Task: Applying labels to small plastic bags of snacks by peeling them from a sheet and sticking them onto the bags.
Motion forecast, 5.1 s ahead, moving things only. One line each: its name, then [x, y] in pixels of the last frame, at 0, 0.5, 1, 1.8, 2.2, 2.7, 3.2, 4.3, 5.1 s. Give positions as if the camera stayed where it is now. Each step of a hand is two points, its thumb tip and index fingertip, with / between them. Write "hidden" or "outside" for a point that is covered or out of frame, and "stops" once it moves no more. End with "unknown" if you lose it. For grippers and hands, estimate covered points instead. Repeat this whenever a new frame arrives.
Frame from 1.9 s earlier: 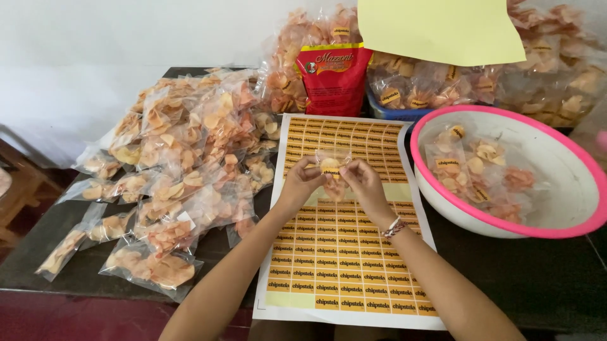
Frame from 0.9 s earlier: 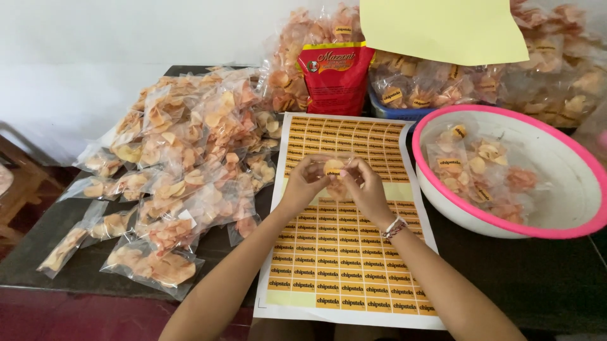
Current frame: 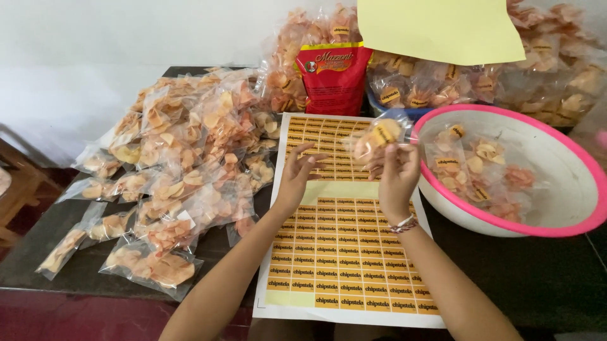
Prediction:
small clear bag of pale chips with yellow label: [377, 139] [510, 179] stops
left hand: [313, 158]/[315, 143] [315, 166]/[318, 152] [309, 176]/[317, 166] [308, 180]/[319, 171] [308, 180]/[318, 171] [308, 180]/[318, 172] [306, 179]/[317, 171] [307, 188]/[309, 188] [305, 181]/[310, 182]
right hand: [392, 146]/[387, 149] [414, 142]/[438, 127] [339, 189]/[328, 188] [328, 198]/[320, 197] [327, 197]/[319, 192] [327, 198]/[319, 198] [327, 197]/[319, 189] [327, 197]/[322, 186] [327, 198]/[323, 186]

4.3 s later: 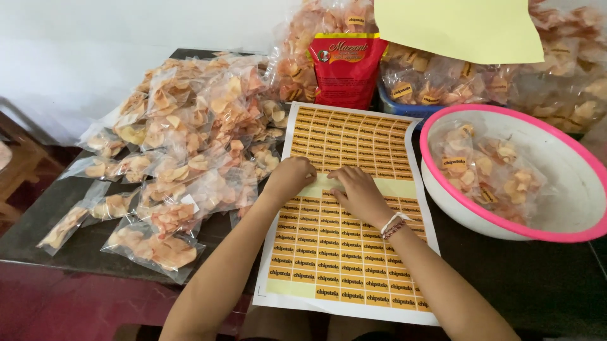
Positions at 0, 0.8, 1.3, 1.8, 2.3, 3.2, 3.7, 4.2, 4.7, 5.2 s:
left hand: [312, 180]/[314, 180] [311, 173]/[316, 174] [298, 177]/[310, 182] [300, 179]/[310, 183] [305, 181]/[313, 182] [303, 177]/[303, 184] [303, 172]/[306, 175] [305, 168]/[304, 175] [303, 167]/[300, 174] [265, 141]/[262, 128]
right hand: [333, 190]/[328, 179] [333, 191]/[329, 178] [333, 191]/[329, 179] [333, 191]/[328, 179] [332, 191]/[327, 178] [331, 193]/[321, 187] [331, 193]/[324, 190] stops

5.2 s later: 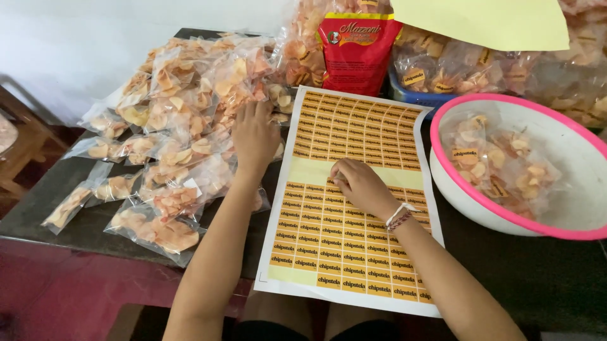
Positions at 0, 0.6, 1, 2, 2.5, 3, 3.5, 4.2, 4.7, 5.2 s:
small clear bag of pinkish-orange chips: hidden hidden [244, 106] [317, 142] [337, 159] [344, 168] [343, 174] [339, 175] [335, 174] [334, 174]
yellow chipstela sticker label: [333, 181] [333, 182] [335, 182] [347, 163] [372, 134] [360, 131] [364, 132] [368, 128] [372, 141] [371, 141]
left hand: [271, 125]/[268, 112] [251, 133]/[245, 123] [260, 113]/[259, 107] [310, 132]/[316, 123] [334, 144]/[341, 137] [338, 153]/[352, 138] [341, 157]/[353, 146] [330, 153]/[344, 139] stops
right hand: [336, 181]/[334, 179] [335, 182]/[330, 178] [336, 180]/[334, 179] [351, 164]/[351, 149] [370, 149]/[365, 140] [379, 137]/[358, 142] [365, 145]/[361, 142] [374, 148]/[384, 119] [370, 147]/[395, 118] [371, 148]/[397, 116]

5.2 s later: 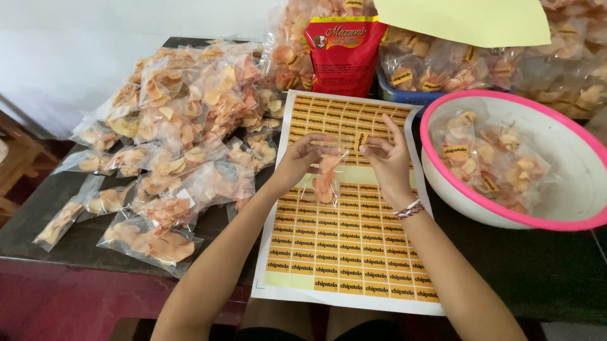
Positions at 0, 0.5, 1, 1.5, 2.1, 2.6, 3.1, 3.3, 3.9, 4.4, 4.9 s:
small clear bag of pinkish-orange chips: [326, 175] [325, 175] [325, 176] [325, 177] [328, 162] [348, 145] [328, 144] stops
yellow chipstela sticker label: [360, 141] [362, 143] [370, 138] [367, 133] [352, 139] [374, 135] [361, 148] [366, 137] [358, 140] [354, 143] [359, 147]
left hand: [320, 153]/[333, 139] [319, 153]/[333, 139] [318, 153]/[333, 140] [319, 153]/[333, 140] [314, 145]/[323, 132] [324, 151]/[316, 143] [329, 155]/[335, 141] [324, 152]/[331, 139] [325, 155]/[332, 139] [317, 152]/[326, 140] [321, 152]/[320, 139]
right hand: [360, 148]/[385, 115] [362, 147]/[390, 115] [368, 143]/[394, 115] [368, 144]/[394, 112] [346, 155]/[341, 148] [361, 145]/[361, 145] [361, 144]/[356, 126] [365, 145]/[379, 118] [362, 149]/[380, 114] [359, 152]/[379, 114] [360, 150]/[376, 118]

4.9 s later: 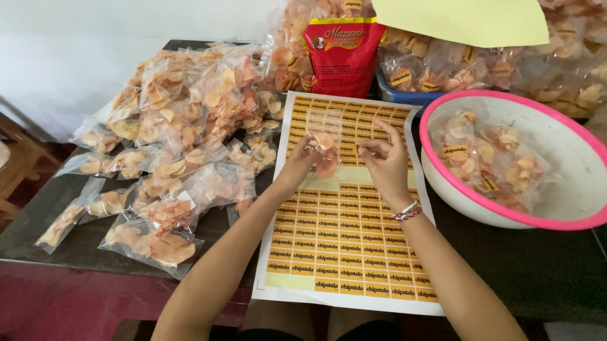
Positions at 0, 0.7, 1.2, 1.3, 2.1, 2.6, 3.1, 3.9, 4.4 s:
small clear bag of pinkish-orange chips: [324, 148] [313, 149] [322, 149] [323, 150] [326, 157] [329, 160] [332, 160] [335, 160] [334, 154]
yellow chipstela sticker label: [358, 149] [360, 149] [360, 137] [361, 136] [357, 135] [338, 163] [339, 164] [340, 162] [367, 146]
left hand: [321, 154]/[320, 140] [311, 136]/[323, 140] [311, 135]/[336, 144] [312, 136]/[337, 143] [315, 143]/[325, 150] [325, 144]/[332, 162] [334, 146]/[340, 161] [335, 148]/[341, 154] [321, 146]/[326, 139]
right hand: [359, 152]/[375, 120] [361, 150]/[371, 126] [364, 149]/[377, 120] [366, 148]/[378, 119] [365, 150]/[390, 109] [341, 163]/[354, 123] [342, 161]/[354, 125] [342, 160]/[354, 127] [357, 145]/[365, 137]

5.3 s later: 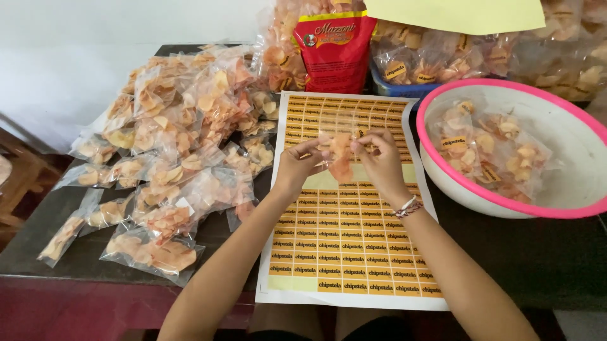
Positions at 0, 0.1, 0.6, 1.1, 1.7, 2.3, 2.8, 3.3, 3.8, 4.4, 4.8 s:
yellow chipstela sticker label: [357, 135] [363, 135] [342, 159] stops
left hand: [330, 152]/[326, 138] [325, 150]/[322, 137] [332, 157]/[332, 141] [337, 161]/[336, 145] stops
right hand: [351, 141]/[354, 146] [360, 135]/[361, 133] [347, 152]/[351, 126] [346, 156]/[348, 127] [346, 156]/[346, 129] [344, 156]/[347, 130] [345, 156]/[345, 131] [344, 156]/[343, 131] [343, 156]/[348, 127] stops

